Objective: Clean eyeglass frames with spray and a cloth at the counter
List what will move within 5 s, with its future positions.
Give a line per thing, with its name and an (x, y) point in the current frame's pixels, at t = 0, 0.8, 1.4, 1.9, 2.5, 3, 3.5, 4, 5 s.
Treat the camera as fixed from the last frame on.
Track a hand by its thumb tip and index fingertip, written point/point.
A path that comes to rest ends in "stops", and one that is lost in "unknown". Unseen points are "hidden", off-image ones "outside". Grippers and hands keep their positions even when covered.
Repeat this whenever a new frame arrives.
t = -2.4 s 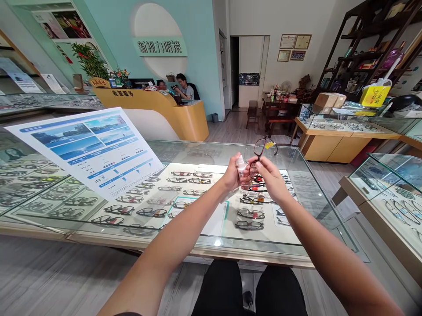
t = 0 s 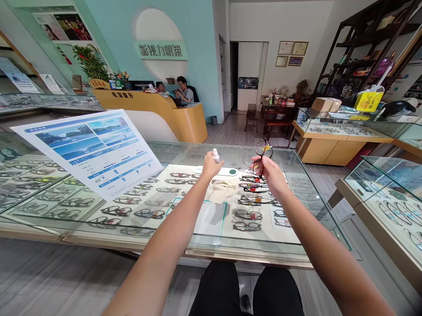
dark red eyeglasses with yellow tag: (262, 157) (264, 156) (263, 157) (264, 157) (263, 156) (263, 157) (252, 163) (251, 165) (249, 170)
beige cleaning cloth: (222, 190) (223, 191) (223, 191) (224, 189) (222, 188) (229, 180) (241, 158) (242, 158) (255, 158)
left hand: (221, 162)/(216, 156) (224, 191)/(227, 182) (224, 186)/(225, 184) (236, 187)/(232, 180) (231, 182)/(229, 180) (233, 166)/(225, 168) (240, 148)/(231, 156) (248, 152)/(238, 160) (253, 163)/(248, 163)
right hand: (262, 157)/(252, 161) (264, 154)/(255, 159) (264, 155)/(254, 159) (264, 154)/(254, 160) (264, 155)/(254, 160) (263, 155)/(253, 160) (252, 162)/(243, 169) (250, 164)/(243, 172) (248, 168)/(242, 178)

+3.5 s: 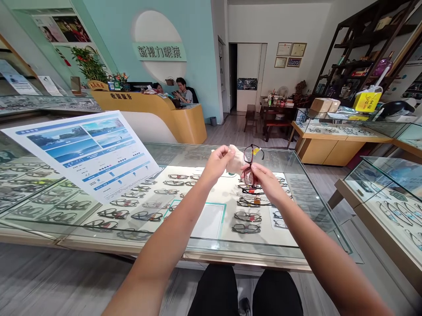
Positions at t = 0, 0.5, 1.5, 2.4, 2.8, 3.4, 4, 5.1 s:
dark red eyeglasses with yellow tag: (250, 165) (250, 166) (248, 171) (249, 167) (249, 168) (248, 169) (264, 157) (261, 156)
beige cleaning cloth: (236, 162) (240, 164) (251, 163) (243, 165) (245, 167) (245, 168) (247, 170) (254, 177)
left hand: (238, 149)/(229, 157) (246, 154)/(236, 162) (251, 164)/(246, 165) (252, 165)/(245, 163) (245, 153)/(243, 163) (247, 155)/(245, 162) (247, 156)/(250, 162) (263, 174)/(259, 174)
right hand: (250, 164)/(241, 171) (248, 165)/(241, 174) (246, 170)/(240, 179) (249, 169)/(242, 179) (249, 168)/(244, 178) (247, 169)/(240, 181) (265, 156)/(254, 162) (262, 157)/(252, 162)

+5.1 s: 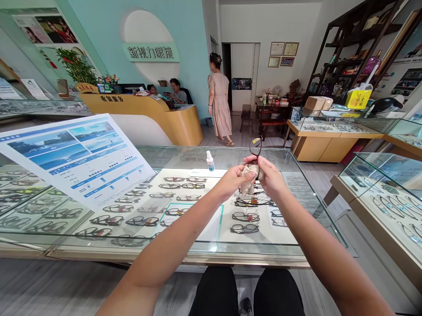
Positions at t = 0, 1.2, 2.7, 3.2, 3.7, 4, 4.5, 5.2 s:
dark red eyeglasses with yellow tag: (256, 156) (253, 158) (262, 158) (267, 162) (265, 157) (261, 170) (259, 172) (252, 99)
beige cleaning cloth: (249, 177) (247, 178) (252, 170) (242, 175) (218, 190) (214, 191) stops
left hand: (258, 174)/(254, 174) (248, 162)/(246, 175) (256, 170)/(262, 173) (239, 155)/(246, 161) (230, 177)/(228, 177) (254, 177)/(246, 147) (255, 175)/(247, 155) (247, 102)/(222, 84)
right hand: (257, 157)/(247, 162) (251, 161)/(239, 162) (258, 160)/(249, 160) (269, 153)/(261, 153) (266, 155)/(256, 160) (261, 167)/(257, 182) (262, 165)/(258, 177) (274, 108)/(285, 90)

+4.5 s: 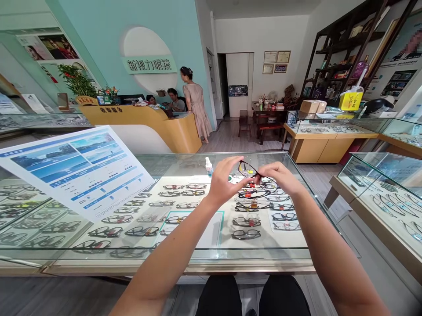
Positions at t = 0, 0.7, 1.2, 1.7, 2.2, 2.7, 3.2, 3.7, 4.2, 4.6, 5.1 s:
dark red eyeglasses with yellow tag: (257, 176) (246, 107) (251, 111) (251, 115) stops
left hand: (253, 179)/(244, 159) (241, 110)/(217, 94) (240, 116)/(222, 102) (242, 120)/(224, 111) (243, 120)/(224, 111) (242, 119)/(225, 111) (242, 121)/(225, 112) stops
right hand: (259, 169)/(256, 181) (266, 114)/(276, 98) (271, 119)/(279, 105) (270, 120)/(276, 111) (269, 123)/(275, 115) (268, 122)/(275, 115) (268, 122)/(275, 115) (268, 123)/(275, 116) (268, 123)/(276, 115) (270, 124)/(278, 114) (272, 123)/(279, 115)

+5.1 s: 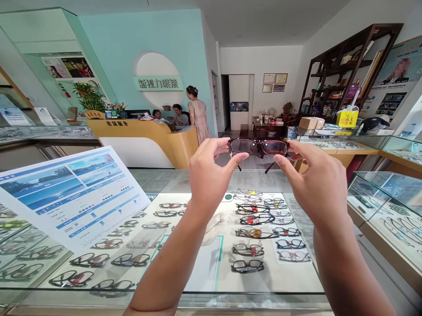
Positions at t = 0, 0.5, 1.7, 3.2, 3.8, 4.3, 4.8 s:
dark red eyeglasses with yellow tag: (258, 147) (257, 146) (252, 137) (251, 143) (257, 160) (258, 158) (252, 149)
left hand: (251, 152)/(231, 143) (252, 153)/(231, 143) (241, 146)/(223, 128) (245, 152)/(226, 131) (254, 164)/(244, 137) (253, 156)/(239, 136) (257, 155)/(253, 159)
right hand: (279, 154)/(285, 143) (278, 153)/(282, 141) (280, 150)/(283, 129) (284, 143)/(280, 141) (260, 162)/(258, 167) (259, 158)/(257, 163) (253, 164)/(247, 159)

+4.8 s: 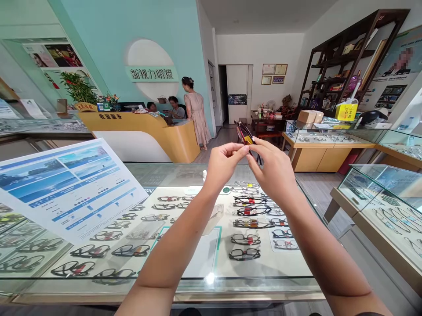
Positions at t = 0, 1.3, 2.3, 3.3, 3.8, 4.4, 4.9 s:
dark red eyeglasses with yellow tag: (248, 140) (256, 176) (247, 180) stops
shallow wood-front drawer: (245, 298) (245, 298) (245, 298) (245, 298) (245, 298) (245, 298) (255, 300)
left hand: (252, 146)/(249, 151) (258, 175)/(257, 174) outside outside outside outside (224, 293)/(222, 298)
right hand: (248, 156)/(243, 151) (284, 198)/(288, 188) outside outside outside outside outside

